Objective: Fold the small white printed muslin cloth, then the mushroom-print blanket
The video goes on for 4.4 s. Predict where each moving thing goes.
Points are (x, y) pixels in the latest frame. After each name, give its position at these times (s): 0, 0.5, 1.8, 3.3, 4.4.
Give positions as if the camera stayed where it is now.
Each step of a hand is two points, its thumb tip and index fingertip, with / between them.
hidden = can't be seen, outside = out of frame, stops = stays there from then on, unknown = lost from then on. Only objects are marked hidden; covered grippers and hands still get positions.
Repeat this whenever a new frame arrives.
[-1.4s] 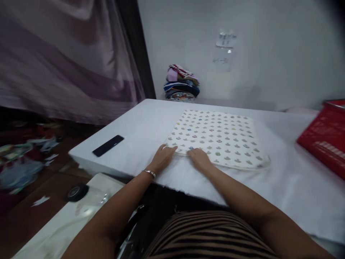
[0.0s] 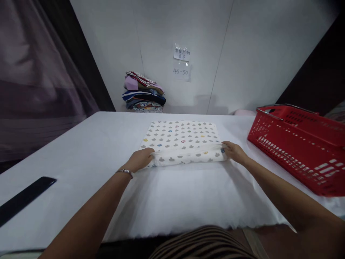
white mushroom-print blanket: (183, 142) (179, 139) (179, 139) (183, 142) (185, 152)
left hand: (151, 156)/(153, 157) (167, 153)/(168, 151) (175, 153)/(172, 155) (178, 168)/(177, 170) (187, 182)/(186, 185)
right hand: (225, 149)/(221, 144) (209, 150)/(205, 147) (203, 150)/(203, 153) (211, 162)/(208, 165) (209, 181)/(205, 181)

